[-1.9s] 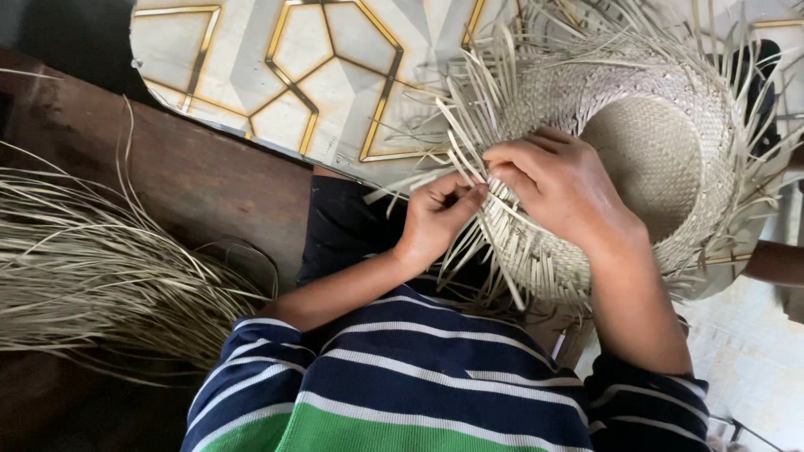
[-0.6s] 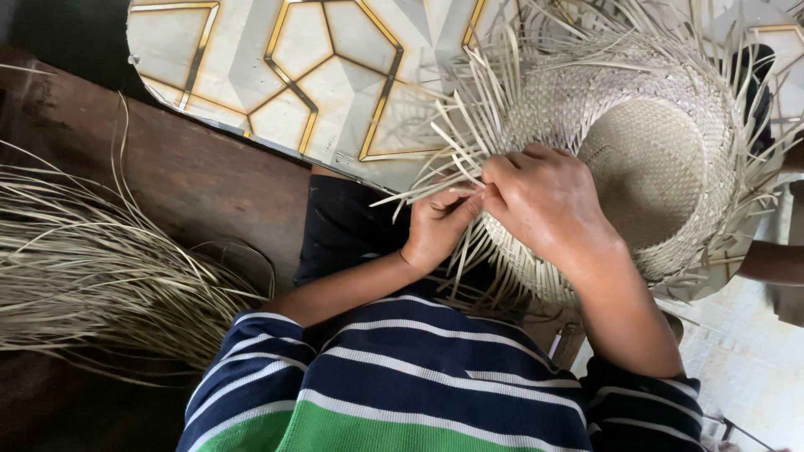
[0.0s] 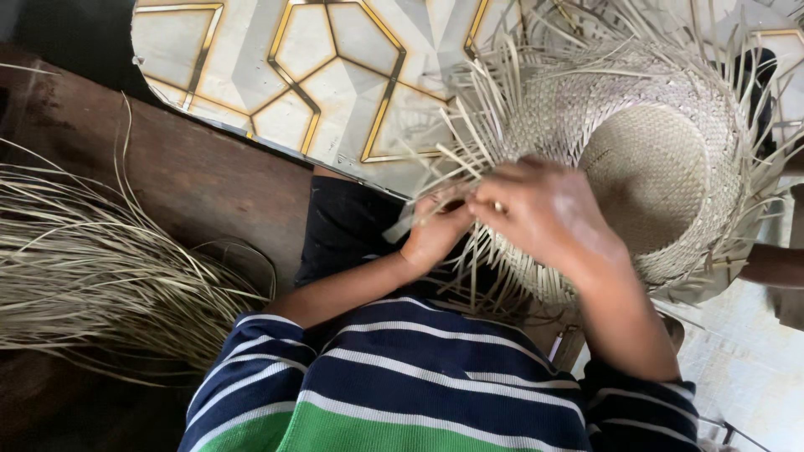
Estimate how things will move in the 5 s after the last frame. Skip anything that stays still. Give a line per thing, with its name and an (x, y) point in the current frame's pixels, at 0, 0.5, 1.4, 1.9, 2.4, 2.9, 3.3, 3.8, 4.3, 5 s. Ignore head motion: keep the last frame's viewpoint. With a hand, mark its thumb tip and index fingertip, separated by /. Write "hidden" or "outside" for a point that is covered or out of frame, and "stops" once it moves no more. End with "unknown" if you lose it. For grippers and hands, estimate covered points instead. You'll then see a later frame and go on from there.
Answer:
left hand: (484, 190)/(483, 196) (481, 228)/(483, 212) (474, 207)/(478, 198) (473, 208)/(480, 199) (483, 227)/(481, 217) (492, 224)/(488, 218) (487, 219)/(485, 225) (492, 218)/(476, 230) (484, 203)/(470, 221) (487, 213)/(484, 218)
right hand: (479, 198)/(485, 208) (430, 267)/(445, 274) (485, 221)/(501, 221) (492, 218)/(510, 224) (484, 201)/(488, 197) (490, 207)/(502, 228) (490, 211)/(492, 221) (500, 185)/(510, 180) (505, 161)/(491, 171) (480, 221)/(483, 215)

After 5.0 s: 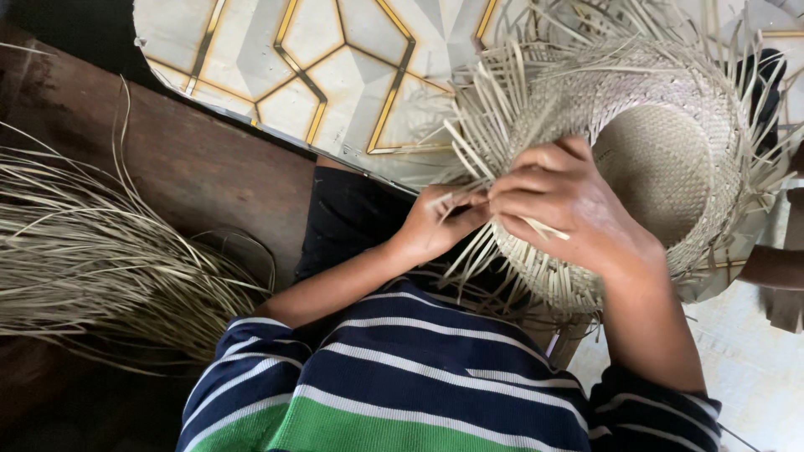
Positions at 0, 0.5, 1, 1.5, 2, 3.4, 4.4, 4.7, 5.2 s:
left hand: (493, 208)/(490, 214) (491, 197)/(495, 190) (491, 194)/(492, 184) (491, 191)/(488, 192) (493, 182)/(499, 178) (494, 196)/(495, 191) (483, 205)/(487, 199) (487, 210)/(485, 212) (487, 212)/(489, 217)
right hand: (487, 216)/(490, 210) (500, 199)/(494, 194) (493, 172)/(496, 179) (498, 195)/(504, 195) (508, 191)/(504, 192) (505, 186)/(492, 172) (462, 250)/(454, 253) (504, 201)/(504, 218) (486, 200)/(490, 201)

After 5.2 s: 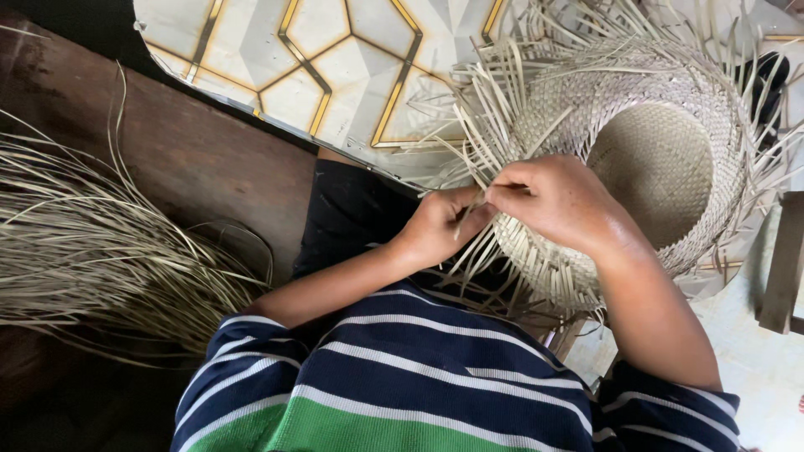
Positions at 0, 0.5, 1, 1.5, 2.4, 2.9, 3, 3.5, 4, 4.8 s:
left hand: (489, 208)/(490, 213) (490, 207)/(490, 220) (488, 206)/(471, 222) (496, 200)/(484, 217) (497, 209)/(501, 215) (500, 199)/(501, 203) (499, 197)/(502, 195) (505, 206)/(510, 206) (505, 205)/(508, 199) (488, 206)/(495, 198)
right hand: (488, 196)/(492, 197) (512, 172)/(514, 163) (484, 202)/(481, 185) (529, 204)/(502, 206) (495, 197)/(500, 199) (516, 203)/(522, 215) (514, 196)/(517, 210) (496, 181)/(503, 185) (523, 198)/(505, 188) (465, 247)/(469, 247)

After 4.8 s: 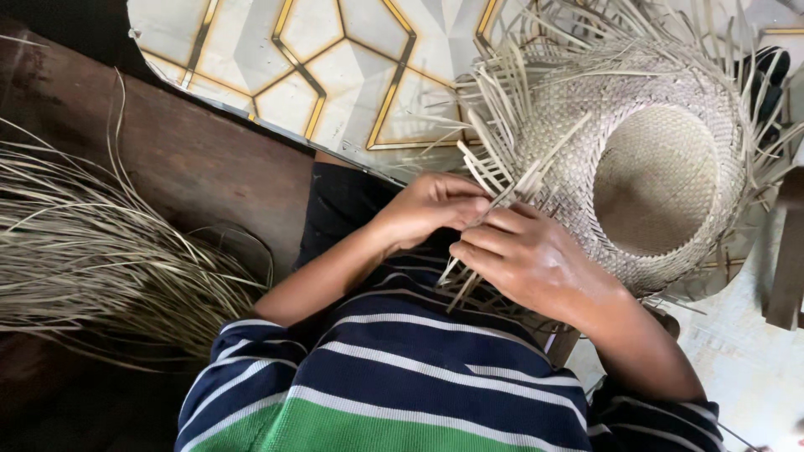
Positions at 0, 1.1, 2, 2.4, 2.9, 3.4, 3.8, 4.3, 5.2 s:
left hand: (486, 208)/(493, 200) (491, 206)/(497, 213) (500, 212)/(494, 229) (498, 216)/(482, 228) (502, 204)/(471, 215) (502, 199)/(504, 199) (503, 207)/(492, 223) (506, 198)/(507, 196) (505, 195)/(497, 198)
right hand: (462, 251)/(466, 251) (494, 193)/(483, 199) (524, 225)/(504, 211) (493, 197)/(509, 204) (513, 203)/(504, 202) (507, 200)/(502, 200) (500, 194)/(500, 192) (521, 221)/(511, 214) (509, 212)/(510, 201)

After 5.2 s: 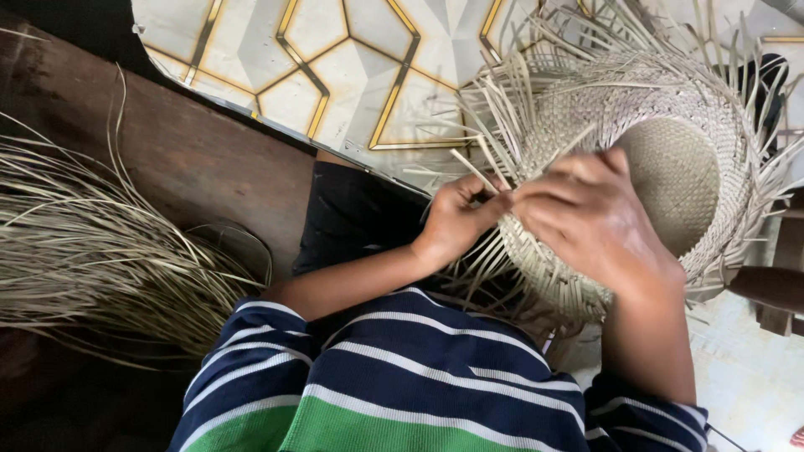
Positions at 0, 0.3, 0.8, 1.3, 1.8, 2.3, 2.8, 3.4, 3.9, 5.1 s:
left hand: (510, 198)/(502, 201) (509, 202)/(505, 196) (511, 197)/(512, 188) (505, 201)/(502, 206) (503, 205)/(500, 191) (505, 195)/(502, 185) (501, 194)/(512, 190) (499, 202)/(507, 208) (505, 204)/(481, 222) (507, 199)/(508, 201)
right hand: (514, 216)/(515, 205) (530, 224)/(518, 219) (517, 190)/(517, 188) (462, 249)/(466, 258) (514, 241)/(506, 227) (530, 186)/(517, 181) (517, 186)/(511, 194) (529, 175)/(530, 166) (511, 202)/(507, 178) (512, 180)/(512, 187)

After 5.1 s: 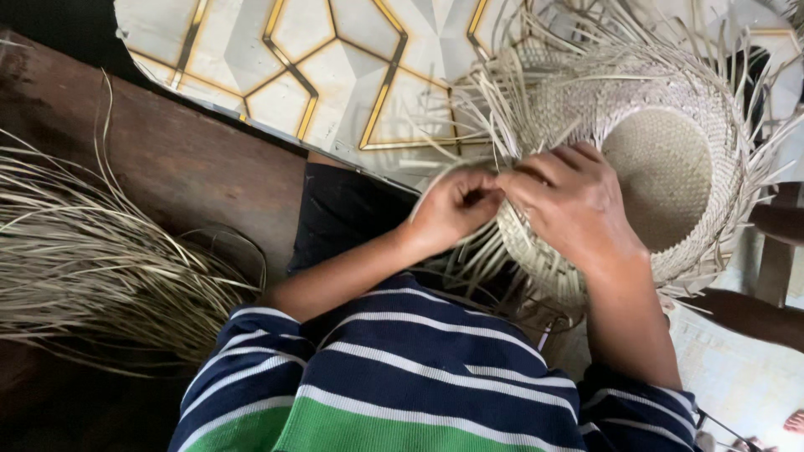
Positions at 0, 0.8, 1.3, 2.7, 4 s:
right hand: (505, 176)/(505, 183) (518, 189)/(522, 205) (518, 167)/(515, 170) (504, 187)/(503, 191) (493, 223)/(497, 219)

